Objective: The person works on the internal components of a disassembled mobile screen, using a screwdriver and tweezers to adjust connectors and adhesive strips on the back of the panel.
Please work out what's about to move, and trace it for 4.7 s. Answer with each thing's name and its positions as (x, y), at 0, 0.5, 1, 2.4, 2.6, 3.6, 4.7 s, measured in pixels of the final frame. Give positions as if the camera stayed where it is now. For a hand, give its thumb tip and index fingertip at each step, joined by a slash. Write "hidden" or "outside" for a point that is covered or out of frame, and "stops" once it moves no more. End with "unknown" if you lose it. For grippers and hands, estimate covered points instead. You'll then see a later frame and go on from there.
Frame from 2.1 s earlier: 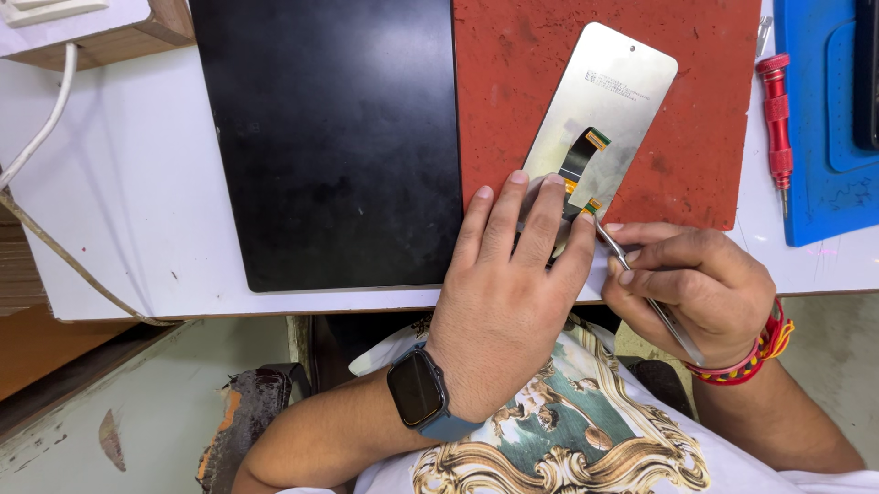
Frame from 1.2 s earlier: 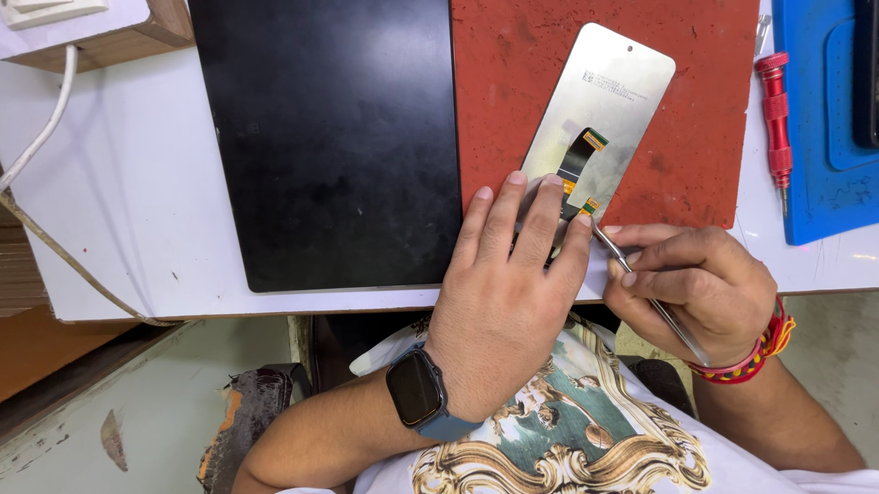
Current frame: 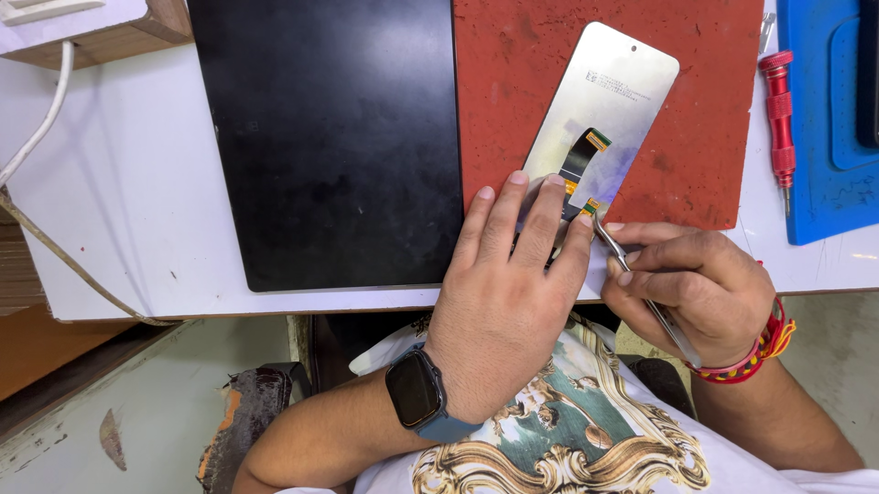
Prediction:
curved metal tweezers: (647, 294) (645, 294) (655, 290) (663, 272) (656, 277) (663, 280) (682, 258)
right hand: (600, 277)/(639, 283) (599, 272)/(636, 281) (606, 269)/(640, 273) (617, 260)/(655, 264) (610, 263)/(644, 264) (615, 259)/(655, 263) (633, 241)/(664, 247)

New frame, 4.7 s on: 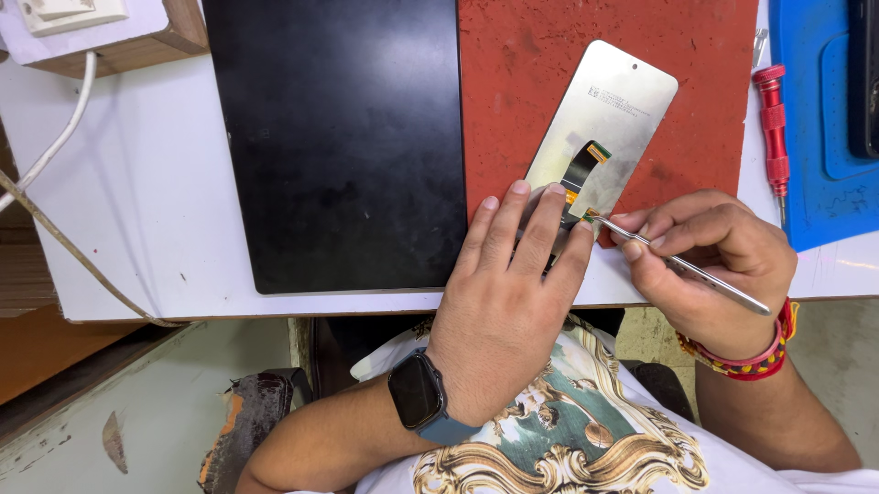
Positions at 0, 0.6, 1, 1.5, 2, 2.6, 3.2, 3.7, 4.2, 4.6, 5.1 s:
silver phone screen panel with flex cable: (592, 162) (591, 163) (589, 161) (591, 160) (589, 160) (592, 166) (572, 182) (566, 181) (570, 177) (568, 172) (566, 171)
curved metal tweezers: (680, 263) (683, 266) (678, 263) (680, 263) (688, 259) (698, 254) (675, 265) (630, 293) (629, 286) (628, 279) (626, 274)
left hand: (558, 278)/(579, 223) (561, 277)/(578, 223) (560, 276)/(578, 223) (558, 276)/(580, 223) (553, 274)/(585, 220) (581, 196)/(602, 62) (524, 282)/(543, 242) (560, 310)/(545, 245) (561, 282)/(548, 227) (561, 279)/(550, 219) (562, 281)/(550, 214)
right hand: (632, 247)/(662, 253) (634, 249)/(663, 257) (630, 250)/(658, 256) (639, 251)/(668, 247) (650, 240)/(689, 223) (662, 238)/(695, 216) (636, 253)/(661, 237) (594, 284)/(612, 275) (593, 272)/(613, 265) (592, 268)/(610, 259) (591, 260)/(606, 253)

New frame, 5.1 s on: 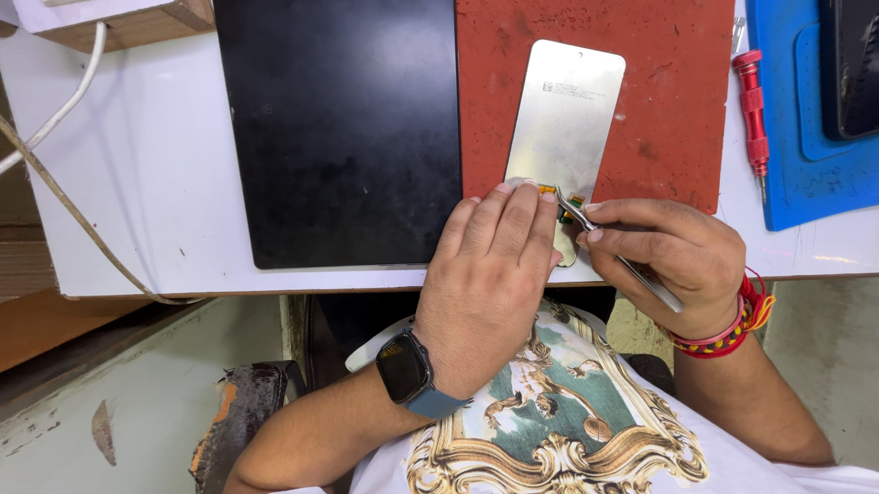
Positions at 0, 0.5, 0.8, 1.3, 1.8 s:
curved metal tweezers: (619, 255) (621, 248) (702, 242) (665, 220) (623, 229)
left hand: (557, 260)/(545, 195) (557, 259)/(546, 194) (542, 255)/(546, 194) (547, 252)/(543, 199) (538, 263)/(535, 211)
right hand: (585, 243)/(599, 234) (588, 237)/(605, 229) (677, 210)/(668, 204) (610, 216)/(641, 209) (574, 219)/(606, 220)

